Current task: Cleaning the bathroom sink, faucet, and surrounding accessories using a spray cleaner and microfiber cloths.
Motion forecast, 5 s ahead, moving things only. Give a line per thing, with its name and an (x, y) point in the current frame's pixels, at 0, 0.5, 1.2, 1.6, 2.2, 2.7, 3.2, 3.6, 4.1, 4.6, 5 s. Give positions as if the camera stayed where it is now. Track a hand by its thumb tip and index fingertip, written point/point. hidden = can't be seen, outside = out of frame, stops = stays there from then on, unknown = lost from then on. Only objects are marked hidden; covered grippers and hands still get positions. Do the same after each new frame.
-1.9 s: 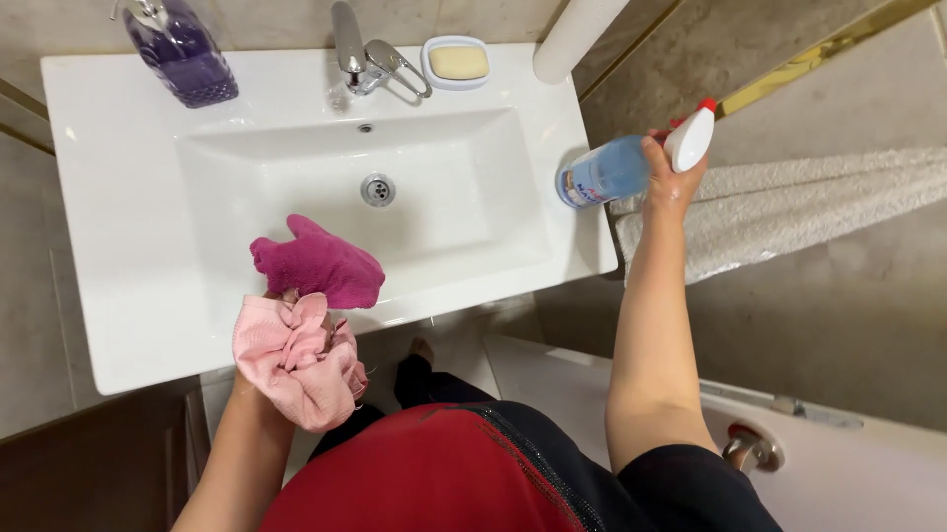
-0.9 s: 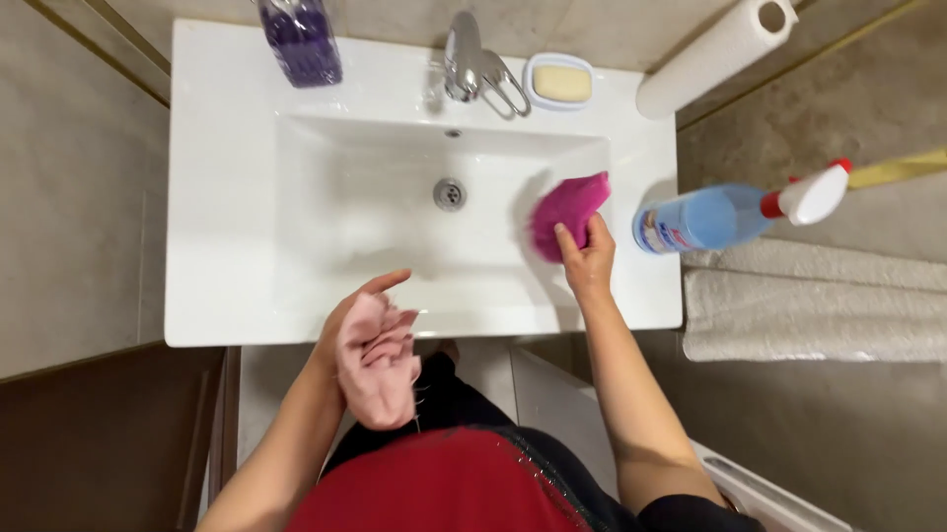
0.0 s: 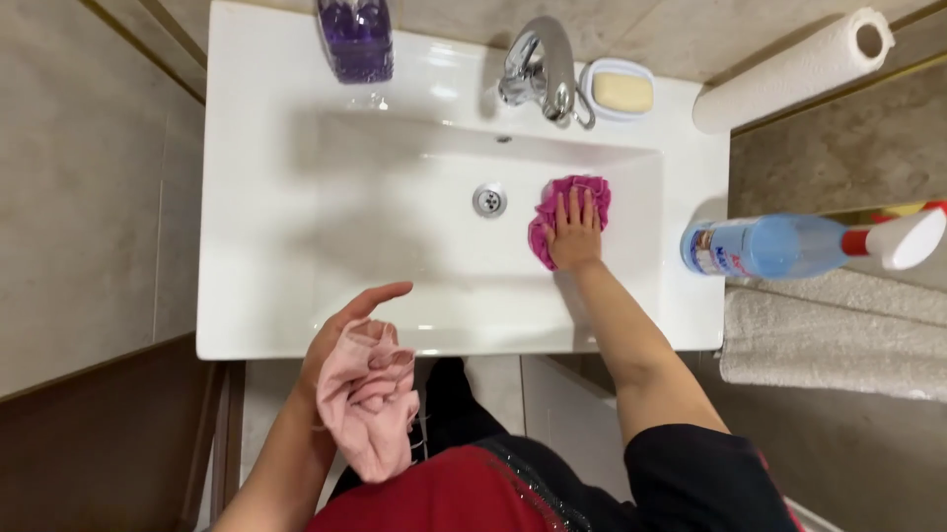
magenta microfiber cloth: (570, 216) (520, 256) (580, 278) (358, 276) (388, 125) (430, 109) (464, 115) (481, 131) (518, 155) (569, 135) (511, 140)
light pink cloth: (368, 398) (335, 425) (263, 429) (189, 450) (184, 410) (337, 215) (362, 72) (391, 70) (406, 183) (446, 211) (428, 218)
purple soap dispenser: (357, 35) (357, 35) (357, 35) (357, 35) (357, 35) (357, 35) outside outside (356, 38) stops
soap dish with yellow soap bar: (620, 90) (620, 90) (620, 90) (620, 90) (620, 90) (620, 90) (620, 90) (620, 90) (620, 90) (657, 100) (660, 98)
left hand: (388, 341)/(406, 291) (355, 371)/(385, 305) (290, 370)/(335, 296) (216, 376)/(264, 304) (201, 346)/(254, 281) (325, 152)/(333, 134) outside outside (400, 92)/(385, 120) (451, 130)/(432, 161) (431, 145)/(417, 178)
right hand: (525, 228)/(538, 193) (509, 288)/(496, 270) (541, 309)/(534, 293) (328, 320)/(336, 278) (381, 147)/(384, 101) (429, 146)/(435, 103) (442, 145)/(456, 94) (481, 165)/(477, 119) (532, 166)/(547, 123) (569, 157)/(578, 113) (527, 141)/(543, 116)

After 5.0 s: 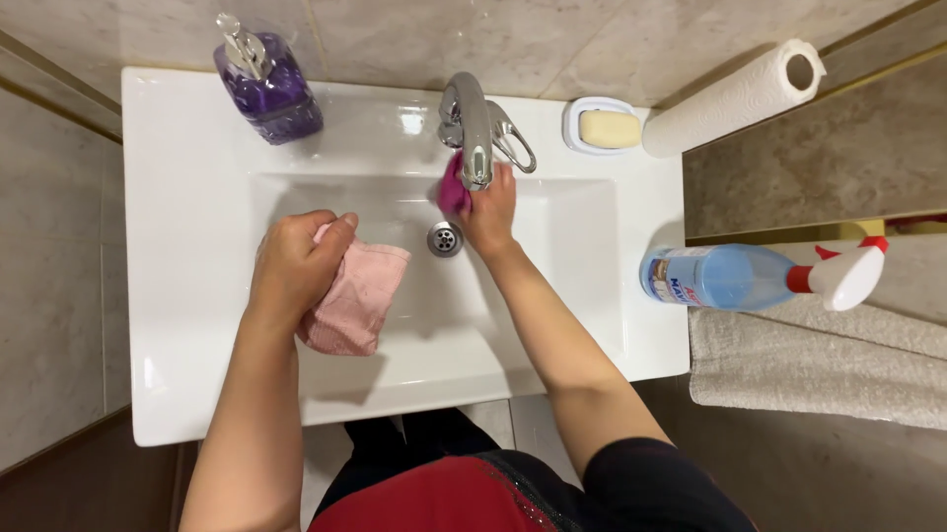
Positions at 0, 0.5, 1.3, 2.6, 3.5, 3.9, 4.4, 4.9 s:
magenta microfiber cloth: (454, 188) (462, 126) (478, 124) (569, 312) (529, 324) (504, 298) stops
light pink cloth: (355, 296) (348, 322) (324, 349) (184, 514) (202, 504) (227, 514) (272, 507) (264, 508)
left hand: (351, 222)/(342, 253) (344, 240)/(330, 275) (325, 273)/(320, 302) (188, 415)/(190, 440) (194, 414)/(205, 427) (231, 417)/(221, 442) (252, 404)/(253, 432) (245, 404)/(246, 436)
right hand: (471, 188)/(484, 162) (464, 128)/(472, 94) (465, 163)/(483, 114) (538, 340)/(550, 320) (521, 359)/(520, 334) (537, 227)/(525, 235) (534, 161)/(521, 158) (438, 165)/(435, 172)

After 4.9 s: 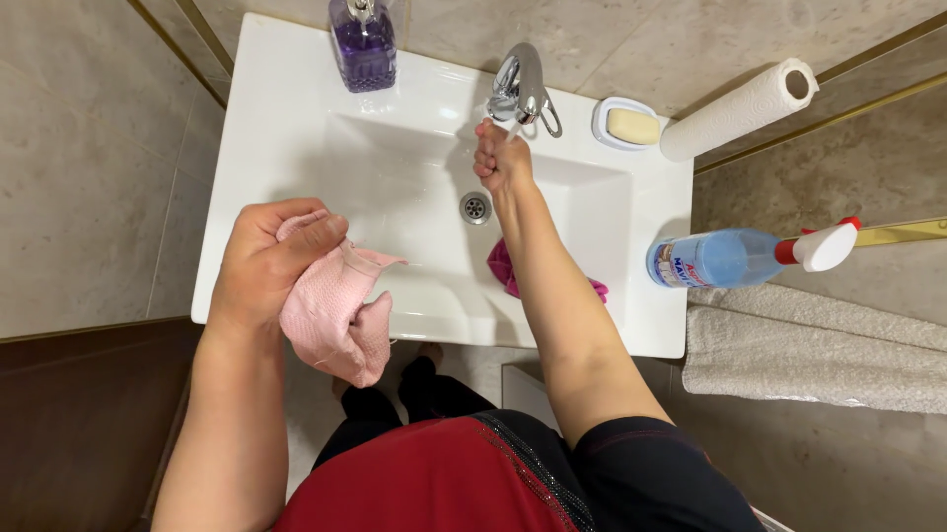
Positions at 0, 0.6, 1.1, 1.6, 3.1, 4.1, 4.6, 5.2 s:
magenta microfiber cloth: (509, 267) (509, 267) (509, 267) (509, 267) (509, 267) (509, 267) (509, 267) (532, 276)
light pink cloth: (337, 307) (339, 295) (323, 163) (260, 198) outside outside outside hidden
left hand: (337, 223)/(333, 249) (338, 213)/(335, 237) (281, 192)/(284, 133) (198, 203)/(202, 151) outside outside outside (472, 193)/(477, 194)
right hand: (480, 128)/(476, 132) (486, 114)/(494, 129) (474, 117)/(481, 125) (507, 114)/(506, 137) outside outside outside (528, 262)/(523, 251)

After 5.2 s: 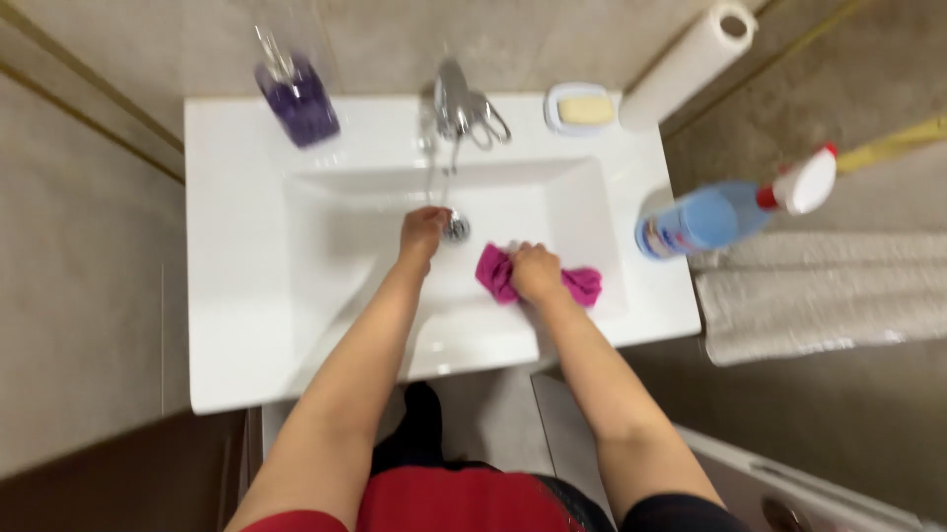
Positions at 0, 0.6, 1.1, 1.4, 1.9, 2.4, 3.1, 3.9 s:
magenta microfiber cloth: (527, 276) (453, 214) (450, 209) (389, 209) stops
left hand: (444, 210)/(450, 209) (451, 177)/(450, 163) (456, 185)/(449, 172) (419, 136)/(445, 133) (437, 131)/(458, 137) (434, 133)/(452, 136) (394, 53)/(413, 72) (431, 135)/(453, 144)
right hand: (517, 264)/(510, 254) (470, 182)/(476, 166) (456, 184)/(461, 184) (474, 151)/(454, 144) (474, 153)/(461, 142) (471, 150)/(454, 145) (518, 63)/(478, 63) (470, 158)/(450, 148)

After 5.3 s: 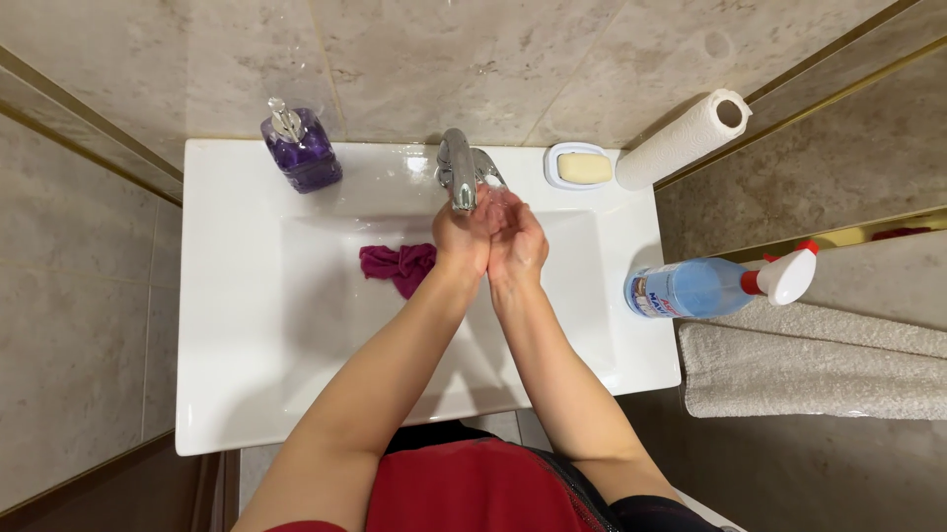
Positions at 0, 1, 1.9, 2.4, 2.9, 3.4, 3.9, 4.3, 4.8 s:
magenta microfiber cloth: (404, 266) (404, 266) (404, 266) (382, 250) (384, 243) (427, 263) (410, 279) (379, 320) (473, 251)
left hand: (463, 188)/(470, 184) (429, 199)/(456, 202) (441, 194)/(453, 194) (420, 252)/(422, 223) (437, 200)/(459, 213) (456, 236)/(447, 231) (424, 224)/(419, 217) (430, 240)/(427, 222) (463, 231)/(461, 230)
right hand: (525, 204)/(507, 193) (479, 213)/(461, 206) (457, 199)/(448, 206) (447, 222)/(444, 218) (435, 236)/(445, 212) (479, 210)/(468, 217) (467, 241)/(475, 237) (438, 217)/(444, 214) (535, 221)/(533, 217)

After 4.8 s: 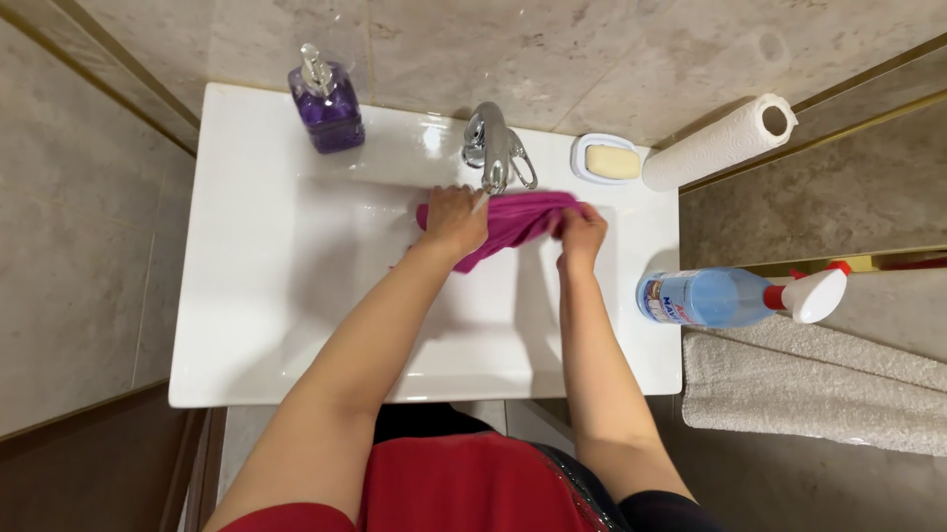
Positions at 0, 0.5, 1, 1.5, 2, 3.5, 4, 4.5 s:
magenta microfiber cloth: (511, 220) (506, 178) (417, 180) (335, 231) (415, 341) (517, 217) (559, 296) (568, 248)
left hand: (481, 210)/(479, 210) (456, 230)/(460, 222) (390, 243)/(395, 243) (299, 236)/(304, 232) (420, 252)/(430, 248) (460, 277)/(473, 254) (513, 338)/(527, 338) (473, 328)/(489, 314)
right hand: (554, 209)/(553, 205) (473, 188)/(498, 159) (394, 198)/(412, 156) (289, 280)/(284, 236) (459, 368)/(441, 368) (554, 258)/(549, 226) (576, 348)/(588, 337) (567, 255)/(600, 238)

